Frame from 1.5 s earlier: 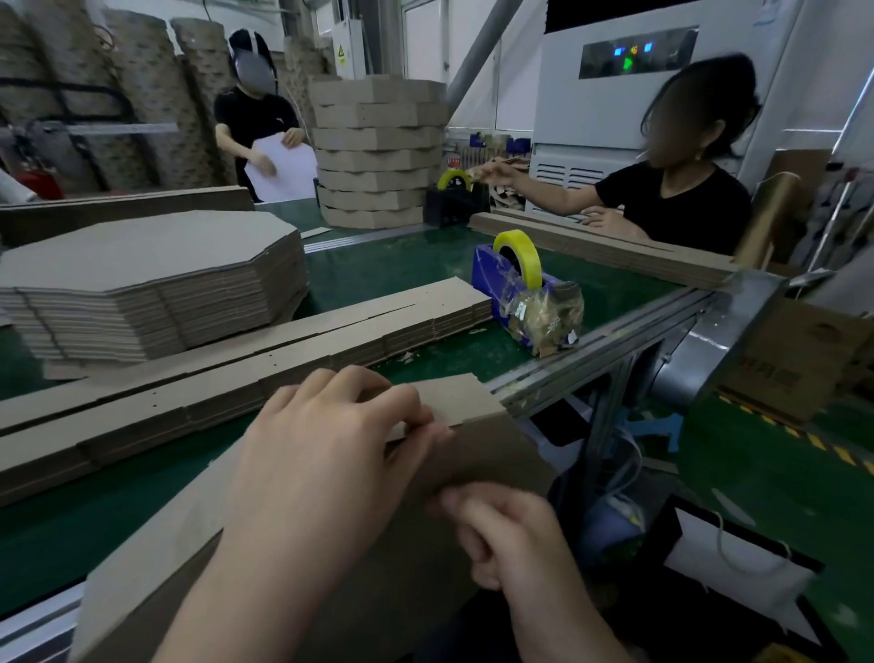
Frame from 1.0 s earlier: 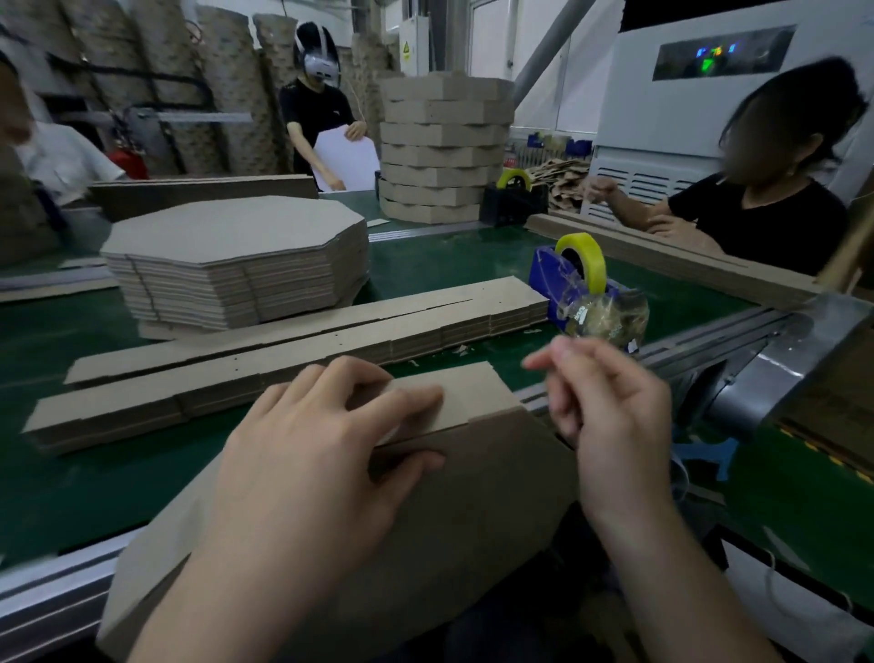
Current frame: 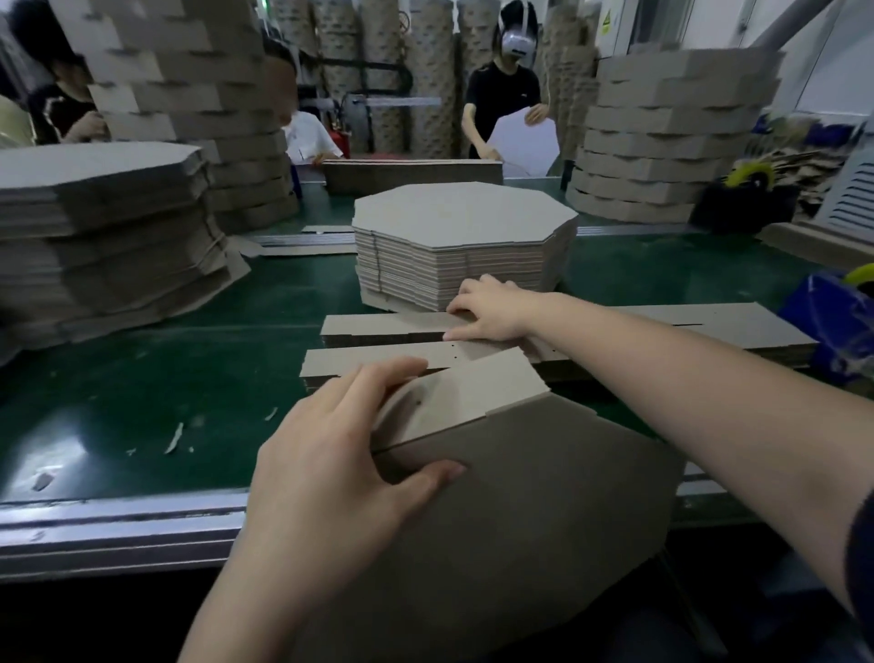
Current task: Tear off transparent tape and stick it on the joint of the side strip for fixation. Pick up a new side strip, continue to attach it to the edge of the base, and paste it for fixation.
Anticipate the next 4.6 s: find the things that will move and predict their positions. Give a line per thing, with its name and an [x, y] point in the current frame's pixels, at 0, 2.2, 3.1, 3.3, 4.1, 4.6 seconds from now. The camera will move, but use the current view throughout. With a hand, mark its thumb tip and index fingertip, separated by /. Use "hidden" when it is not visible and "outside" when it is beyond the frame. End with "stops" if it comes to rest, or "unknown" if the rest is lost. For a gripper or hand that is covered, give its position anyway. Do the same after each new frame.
octagonal cardboard box base: [478, 526] hidden outside outside [777, 649] [761, 644]
long cardboard side strip: [539, 316] hidden outside outside outside outside

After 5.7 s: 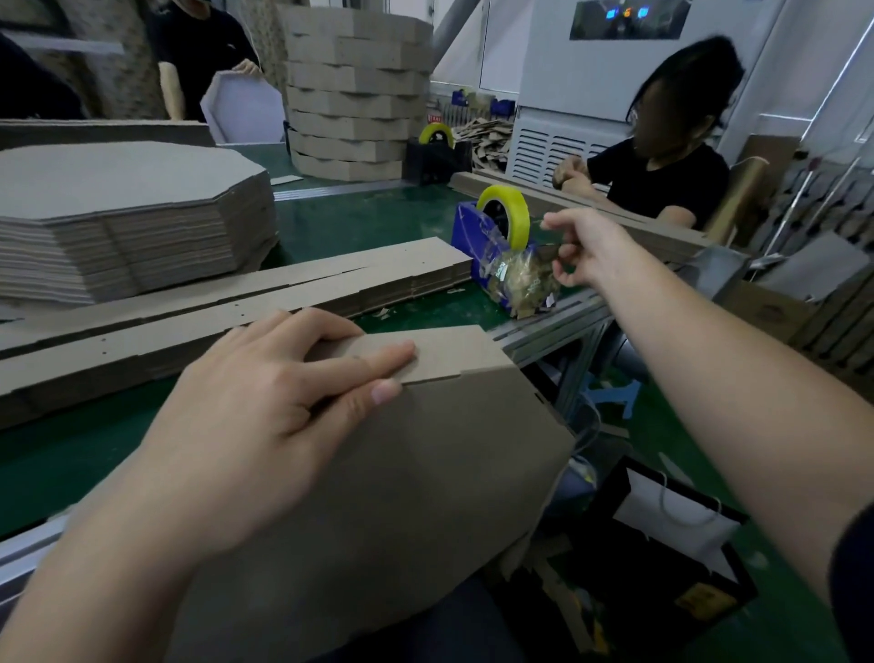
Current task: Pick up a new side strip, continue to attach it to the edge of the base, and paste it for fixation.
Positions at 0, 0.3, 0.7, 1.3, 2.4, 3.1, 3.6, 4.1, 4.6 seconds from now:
octagonal cardboard box base: [362, 499] [370, 500] [362, 502] [343, 517] [343, 519] [363, 509] [375, 505] [379, 501] [383, 491]
long cardboard side strip: [526, 380] [530, 381] [527, 381] [508, 370] [512, 370] [514, 372] [532, 390] [532, 388] [537, 383]
piece of transparent tape: hidden [550, 256] [567, 280] [424, 378] [434, 411] hidden hidden hidden hidden
left hand: [384, 379]/[416, 347] [392, 372]/[420, 340] [393, 373]/[413, 350] [397, 391]/[410, 359] [446, 392]/[424, 391] [367, 440]/[333, 338] [424, 418]/[416, 353] [423, 420]/[415, 361] [420, 431]/[414, 358]
right hand: [541, 225]/[539, 230] [563, 255]/[576, 260] [574, 283]/[571, 293] [435, 398]/[419, 409] [443, 429]/[426, 482] [497, 380]/[487, 331] [563, 272]/[545, 268] [535, 239]/[533, 243] [571, 260]/[586, 268]

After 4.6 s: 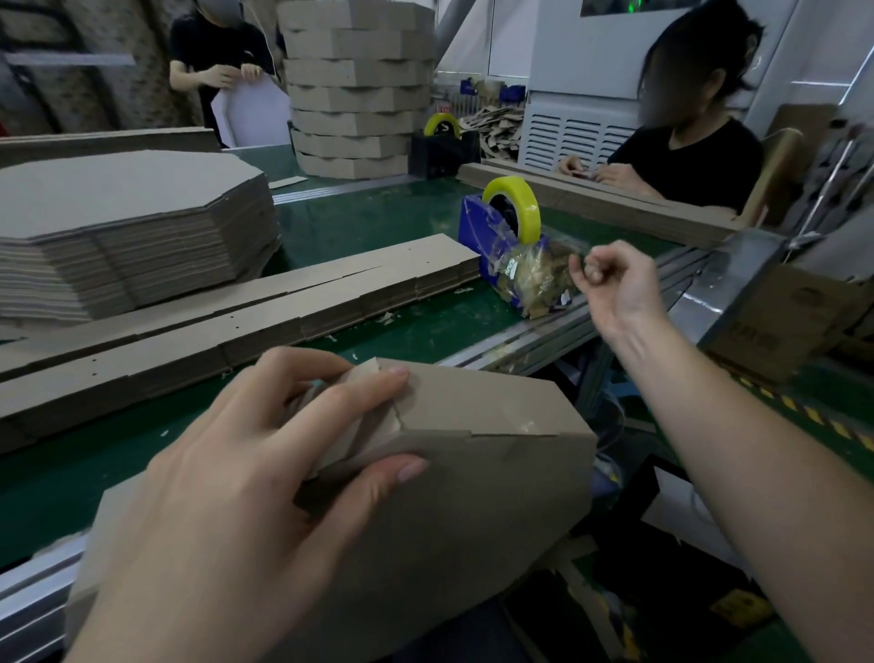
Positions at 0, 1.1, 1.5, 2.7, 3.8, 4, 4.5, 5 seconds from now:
octagonal cardboard box base: [369, 540] [342, 563] [351, 561] [349, 557] [373, 540] [368, 544] [350, 546] [352, 555]
long cardboard side strip: [546, 407] [531, 424] [535, 427] [535, 423] [546, 408] [543, 408] [536, 411] [532, 419]
piece of transparent tape: [571, 249] [397, 399] [404, 424] hidden hidden hidden hidden hidden
piece of transparent tape: hidden hidden hidden hidden [563, 247] [586, 291] [367, 328] [375, 388]
left hand: [411, 467]/[405, 380] [385, 467]/[362, 420] [390, 469]/[374, 473] [394, 467]/[410, 390] [406, 454]/[413, 387] [401, 468]/[381, 402] [405, 447]/[320, 426] [407, 469]/[365, 415]
right hand: [587, 254]/[604, 263] [421, 416]/[435, 437] [413, 427]/[451, 446] [523, 205]/[518, 223] [579, 258]/[594, 263] [592, 291]/[591, 304] [404, 339]/[419, 361] [409, 394]/[433, 396]

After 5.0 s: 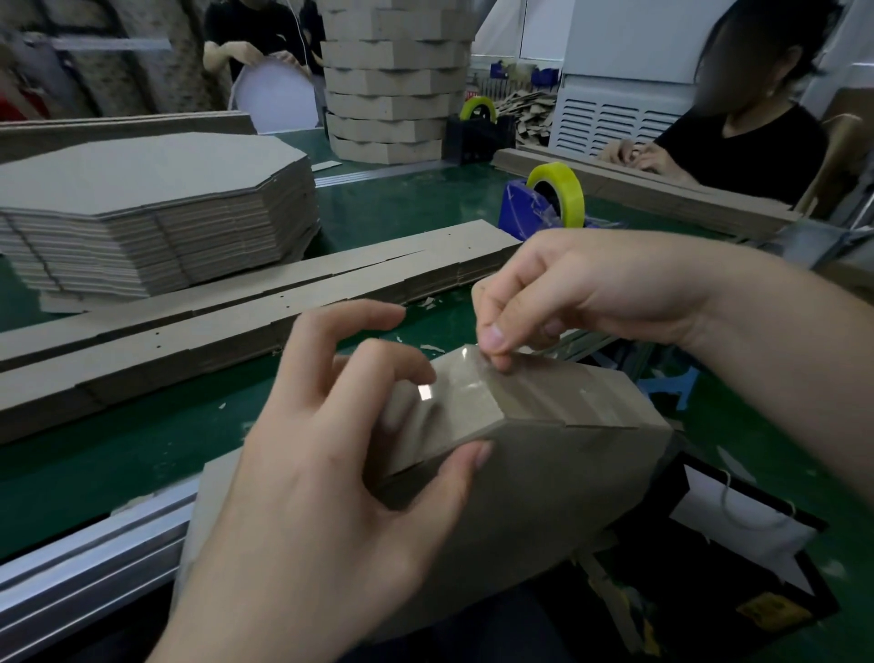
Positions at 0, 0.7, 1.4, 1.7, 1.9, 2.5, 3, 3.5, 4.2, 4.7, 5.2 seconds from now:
octagonal cardboard box base: [437, 526] [430, 530] [408, 550] [498, 568] [514, 545] [444, 556] [438, 546] [417, 523] [411, 505] [400, 531] [405, 519]
long cardboard side strip: [621, 402] [612, 405] [558, 400] [610, 383] [648, 358] [516, 407] [508, 386] [513, 381] [526, 370] stops
left hand: [492, 447]/[442, 393] [475, 452]/[449, 356] [497, 449]/[437, 361] [549, 438]/[507, 362] [452, 454]/[459, 367] [495, 437]/[503, 359] [423, 437]/[452, 370] [489, 411]/[495, 382] [485, 406]/[486, 375] [492, 419]/[498, 378] [489, 414]/[494, 376]
right hand: [483, 374]/[512, 376] [475, 372]/[548, 377] [539, 488]/[485, 378] [647, 346]/[534, 277] [652, 301]/[576, 366] [522, 362]/[489, 368] [539, 323]/[521, 362] [513, 341]/[485, 352] [525, 305]/[483, 353] [598, 215]/[608, 232] [629, 220]/[639, 224]

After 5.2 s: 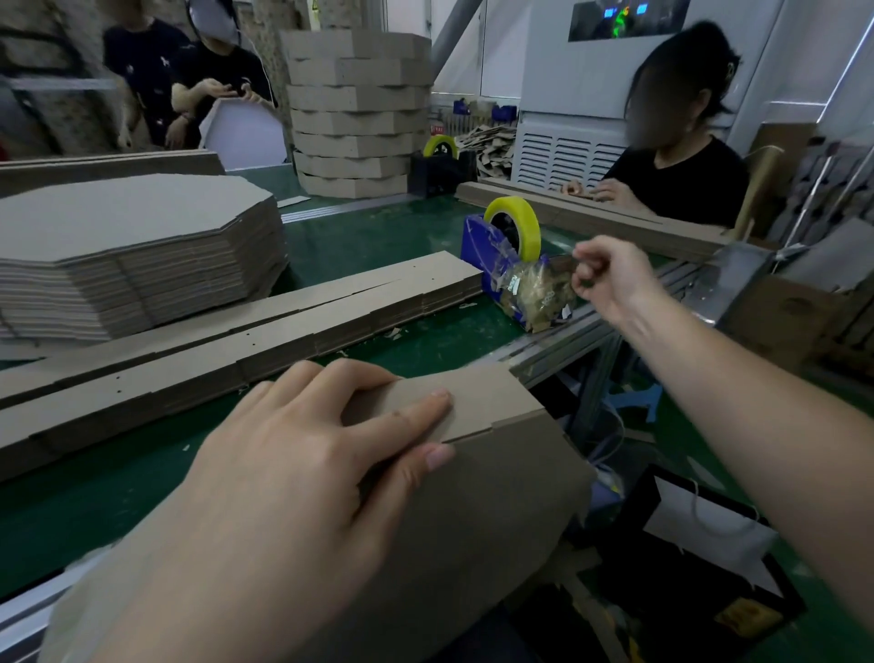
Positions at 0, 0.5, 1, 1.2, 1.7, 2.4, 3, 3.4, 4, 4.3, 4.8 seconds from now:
octagonal cardboard box base: [362, 547] [363, 545] [367, 558] [366, 566] [363, 565] [360, 577] [345, 597] [409, 601] [399, 607] [362, 593] [383, 567]
long cardboard side strip: [471, 401] [462, 396] [462, 395] [468, 399] [471, 403] [478, 413] [460, 425] [558, 448] [447, 444] [430, 436] [454, 422]
piece of transparent tape: [560, 254] [589, 288] [434, 419] [451, 409] [446, 443] hidden hidden hidden hidden hidden hidden
left hand: [436, 441]/[445, 405] [428, 440]/[435, 400] [418, 448]/[428, 404] [420, 451]/[431, 404] [416, 463]/[445, 423] [451, 449]/[421, 436] [460, 478]/[424, 400] [540, 517]/[505, 416] [370, 542]/[378, 413] [431, 491]/[454, 437] [449, 476]/[435, 410]
right hand: [575, 250]/[583, 254] [597, 294]/[597, 307] [442, 442]/[434, 455] [446, 440]/[438, 464] [458, 480]/[421, 482] [525, 432]/[501, 466] [539, 436]/[491, 412] [567, 412]/[553, 447] [513, 394]/[485, 391] [474, 396]/[453, 389] [472, 386]/[466, 396]

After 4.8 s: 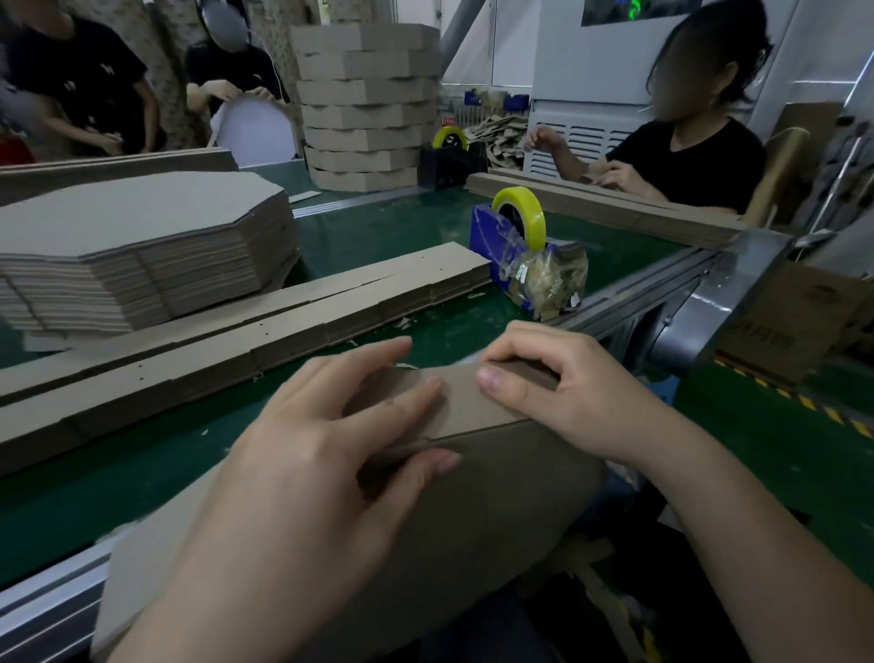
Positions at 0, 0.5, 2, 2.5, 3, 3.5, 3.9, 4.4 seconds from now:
octagonal cardboard box base: [389, 540] [374, 535] [362, 526] [368, 513] [369, 508] [371, 521] [369, 529] [363, 540]
long cardboard side strip: [457, 403] [455, 393] [479, 384] [486, 378] [486, 373] [470, 375] [482, 385] [482, 396]
piece of transparent tape: hidden hidden hidden hidden [602, 280] [463, 370] [463, 402] [463, 427]
left hand: [449, 452]/[439, 392] [465, 431]/[467, 403] [453, 411]/[460, 384] [453, 404]/[459, 381] [457, 400]/[456, 373] [449, 438]/[440, 390] [448, 453]/[441, 399] [455, 445]/[468, 403]
right hand: [475, 370]/[470, 380] [467, 367]/[459, 385] [569, 233]/[570, 244] [562, 227]/[560, 228] [611, 292]/[610, 307] [478, 397]/[473, 398] [475, 413]/[459, 441] [464, 458]/[442, 469]

